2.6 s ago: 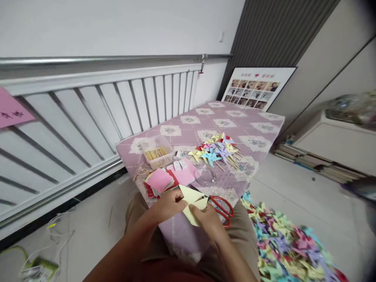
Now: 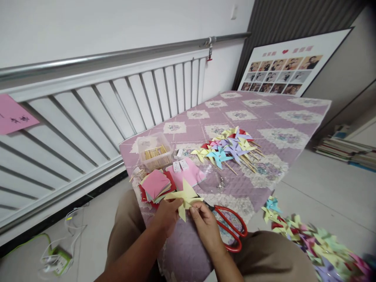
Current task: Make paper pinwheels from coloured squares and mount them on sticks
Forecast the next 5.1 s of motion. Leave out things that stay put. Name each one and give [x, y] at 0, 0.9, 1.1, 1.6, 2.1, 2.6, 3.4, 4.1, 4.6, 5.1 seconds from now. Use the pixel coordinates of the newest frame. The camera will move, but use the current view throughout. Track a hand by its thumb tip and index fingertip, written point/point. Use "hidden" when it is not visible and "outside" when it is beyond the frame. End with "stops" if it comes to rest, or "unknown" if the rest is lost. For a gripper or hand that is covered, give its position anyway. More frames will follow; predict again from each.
yellow paper pinwheel: [186, 199] [188, 202] [187, 202] [182, 207] [181, 218] [181, 218] [185, 216] stops
left hand: [186, 199]/[186, 198] [188, 203]/[186, 201] [185, 202]/[186, 203] [178, 206]/[180, 207] [173, 216]/[176, 218] [174, 218]/[177, 219] [181, 216]/[183, 222] [184, 216]/[182, 222] [186, 216]/[187, 221] [185, 218]/[188, 219]
right hand: [191, 207]/[190, 213] [192, 206]/[193, 215] [191, 208]/[190, 214] [200, 204]/[199, 204] [191, 224]/[187, 218] [192, 229]/[186, 223] [189, 214]/[191, 222] [188, 214]/[191, 213] [189, 214]/[193, 189] [188, 215]/[191, 191]

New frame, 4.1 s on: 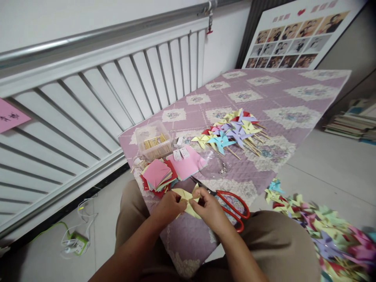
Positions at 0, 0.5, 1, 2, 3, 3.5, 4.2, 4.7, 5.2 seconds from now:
yellow paper pinwheel: [189, 201] [189, 201] [188, 203] [176, 194] [180, 203] [179, 202] [179, 202] [179, 201] [178, 197]
small metal pin: hidden hidden hidden hidden hidden hidden hidden [211, 155] [176, 198]
left hand: [186, 202]/[184, 208] [188, 203]/[190, 207] [187, 204]/[190, 205] [176, 192]/[178, 194] [177, 202]/[181, 202] [176, 202]/[180, 203] [176, 201]/[179, 203] [175, 200]/[178, 201] [175, 199]/[179, 199]
right hand: [190, 200]/[194, 200] [191, 200]/[195, 177] [190, 202]/[193, 178] [199, 196]/[199, 185] [216, 161]/[215, 161] [207, 166]/[209, 162] [209, 171]/[211, 167] [205, 158]/[208, 157] [178, 197]/[180, 203]

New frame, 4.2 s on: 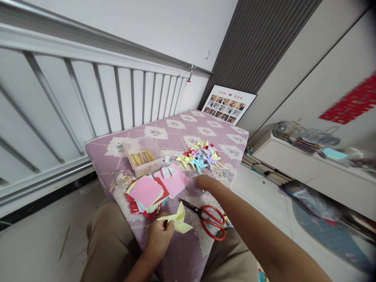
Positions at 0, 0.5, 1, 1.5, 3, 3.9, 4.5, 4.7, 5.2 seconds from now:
small metal pin: hidden [198, 174] [184, 216] [174, 220] hidden hidden hidden hidden hidden
right hand: [194, 188]/[194, 184] [194, 177]/[195, 176] [186, 214]/[187, 221] [178, 221]/[178, 225] [178, 220]/[178, 225] [177, 221]/[179, 229] [176, 220]/[179, 205] [175, 222]/[172, 216] [175, 223]/[172, 221]

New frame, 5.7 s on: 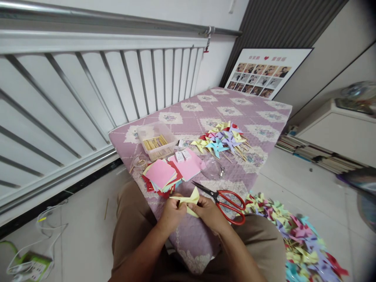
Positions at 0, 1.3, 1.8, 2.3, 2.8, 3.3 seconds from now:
right hand: [187, 204]/[185, 202] [188, 207]/[186, 205] [188, 204]/[187, 205] [188, 201]/[185, 200] [188, 201]/[186, 201] [203, 189]/[197, 194]

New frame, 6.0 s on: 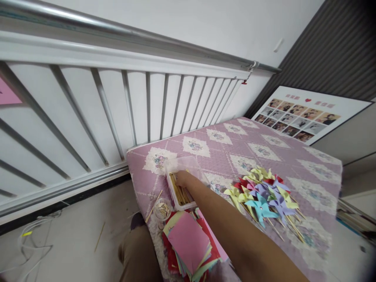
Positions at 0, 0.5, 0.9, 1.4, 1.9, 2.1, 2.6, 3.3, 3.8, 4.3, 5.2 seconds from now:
wooden stick: hidden hidden [236, 194] outside outside outside outside outside outside hidden hidden

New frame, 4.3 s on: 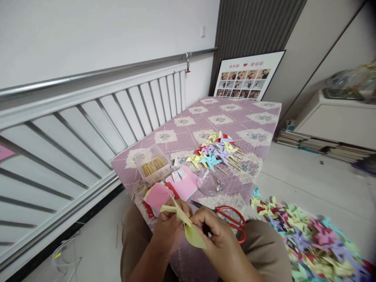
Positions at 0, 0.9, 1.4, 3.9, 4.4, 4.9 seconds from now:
yellow paper pinwheel: [184, 220] [190, 205] [190, 205] [230, 161] [218, 161] [217, 162]
wooden stick: [192, 225] hidden hidden [240, 176] [228, 171] [228, 172]
left hand: [182, 214]/[180, 219] [189, 203]/[190, 203] [189, 204]/[188, 200] unknown
right hand: [191, 223]/[194, 234] [189, 214]/[195, 221] [189, 215]/[196, 221] [245, 182]/[242, 184] [236, 175]/[232, 176] [235, 174]/[234, 175]

